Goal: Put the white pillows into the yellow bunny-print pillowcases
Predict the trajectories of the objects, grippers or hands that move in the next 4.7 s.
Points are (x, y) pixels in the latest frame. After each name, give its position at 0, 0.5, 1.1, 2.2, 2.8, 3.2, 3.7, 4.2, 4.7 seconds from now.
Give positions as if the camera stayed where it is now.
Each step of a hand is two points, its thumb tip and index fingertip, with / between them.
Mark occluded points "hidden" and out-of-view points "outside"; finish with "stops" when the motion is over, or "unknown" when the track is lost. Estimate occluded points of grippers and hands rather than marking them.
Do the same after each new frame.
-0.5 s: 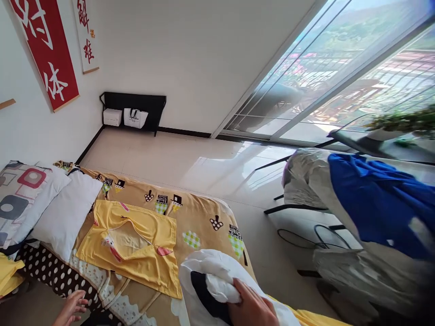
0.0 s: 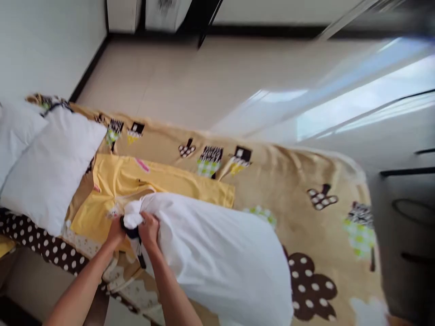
white pillow: (217, 258) (202, 246) (214, 248) (211, 255) (219, 244) (217, 243) (212, 238) (219, 251) (219, 247)
yellow bunny-print pillowcase: (139, 186) (132, 178) (149, 167) (167, 180) (185, 180) (183, 182) (183, 177) (193, 178) (216, 188)
left hand: (127, 225)/(132, 223) (117, 210)/(119, 213) (124, 218)/(126, 206) (121, 191)/(122, 192) (137, 197)/(141, 198) (124, 203)/(125, 201) (110, 204)/(106, 198) (127, 238)/(127, 240) (123, 243)/(121, 241)
right hand: (145, 220)/(139, 213) (140, 217)/(133, 211) (129, 201)/(126, 202) (145, 215)/(146, 196) (141, 197)/(136, 193) (134, 247)/(137, 223) (141, 238)/(133, 225) (129, 223)/(124, 215) (154, 234)/(145, 230)

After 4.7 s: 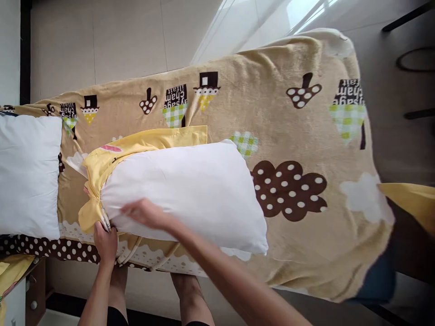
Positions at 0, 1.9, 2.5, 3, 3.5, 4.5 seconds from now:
white pillow: (187, 195) (173, 203) (167, 192) (163, 193) (163, 201) (164, 215)
yellow bunny-print pillowcase: (129, 148) (110, 163) (118, 155) (119, 154) (120, 157) (117, 176)
left hand: (110, 227)/(108, 226) (139, 155)/(139, 160) (89, 215)/(82, 214) (92, 218)/(92, 216) (117, 226)/(118, 228) (93, 210)/(91, 199)
right hand: (127, 209)/(119, 208) (179, 206)/(179, 180) (134, 229)/(120, 219) (115, 206)/(108, 203) (103, 210)/(98, 212) (145, 188)/(154, 180)

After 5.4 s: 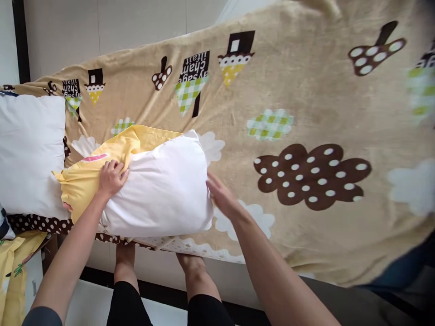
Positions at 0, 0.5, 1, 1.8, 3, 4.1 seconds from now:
white pillow: (158, 188) (185, 178) (165, 225) (182, 302) (153, 267) (154, 265)
yellow bunny-print pillowcase: (109, 158) (89, 196) (129, 274) (129, 191) (129, 191) (137, 179)
left hand: (124, 170)/(120, 165) (114, 172)/(110, 176) unknown
right hand: (201, 180)/(201, 171) (237, 209)/(241, 188) (231, 247)/(200, 209) outside/(275, 258) (123, 293)/(132, 252) (135, 301)/(125, 284)

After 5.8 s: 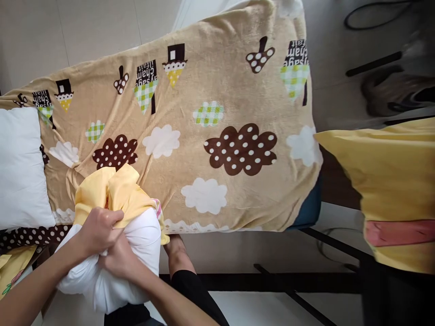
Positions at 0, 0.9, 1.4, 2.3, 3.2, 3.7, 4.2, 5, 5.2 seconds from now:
white pillow: (119, 255) (114, 223) (108, 223) (109, 225) (115, 220) (113, 212) (111, 210) stops
yellow bunny-print pillowcase: (116, 195) (112, 181) (107, 178) (101, 181) (99, 180) (104, 206) (106, 211) (106, 210) (104, 208)
left hand: (119, 222)/(110, 224) (95, 199)/(94, 202) (80, 208)/(90, 200) (87, 216)/(81, 218) (82, 213)/(80, 205) (76, 200)/(75, 208) (79, 191)/(79, 194) (78, 192)/(78, 195) (78, 188)/(79, 189)
right hand: (102, 259)/(87, 245) (98, 207)/(95, 204) (99, 214)/(99, 191) (102, 209)/(100, 204) (108, 201)/(105, 195) (94, 234)/(80, 210) (91, 228)/(81, 207) (89, 208)/(84, 198) (105, 203)/(103, 187)

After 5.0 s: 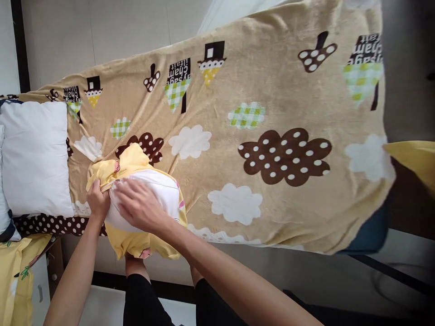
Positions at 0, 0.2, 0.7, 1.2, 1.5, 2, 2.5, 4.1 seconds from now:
white pillow: (143, 202) (142, 203) (134, 202) (136, 196) (132, 190) (131, 189) (130, 183) (123, 176)
yellow bunny-print pillowcase: (136, 204) (135, 201) (137, 201) (143, 201) (140, 200) (140, 200) (139, 200) (143, 196)
left hand: (104, 185)/(104, 187) (106, 180)/(105, 181) (117, 171)/(120, 172) (125, 162)/(129, 165) (118, 156)/(123, 158) (120, 161)/(121, 164) (115, 154)/(114, 157) (103, 165)/(102, 167)
right hand: (120, 200)/(114, 189) (137, 197)/(134, 180) (133, 207)/(130, 185) (137, 187)/(131, 176) (131, 171)/(127, 166) (126, 184)/(123, 169) (129, 173)/(130, 160) (147, 160)/(152, 156)

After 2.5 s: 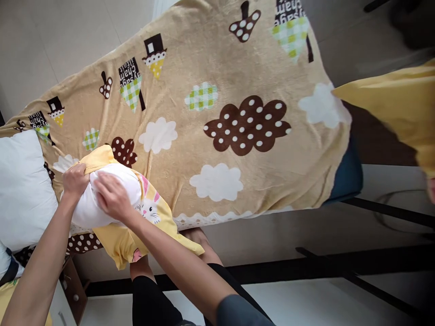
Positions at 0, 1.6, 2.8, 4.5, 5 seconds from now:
white pillow: (107, 196) (105, 188) (111, 203) (146, 196) (145, 196)
yellow bunny-print pillowcase: (122, 208) (128, 203) (110, 186) (140, 185) (134, 191)
left hand: (85, 172)/(86, 175) (83, 183)/(83, 185) (112, 181)/(117, 185) unknown
right hand: (99, 189)/(98, 175) (120, 168)/(125, 162) (127, 183)/(118, 176) (218, 165)/(216, 169) unknown

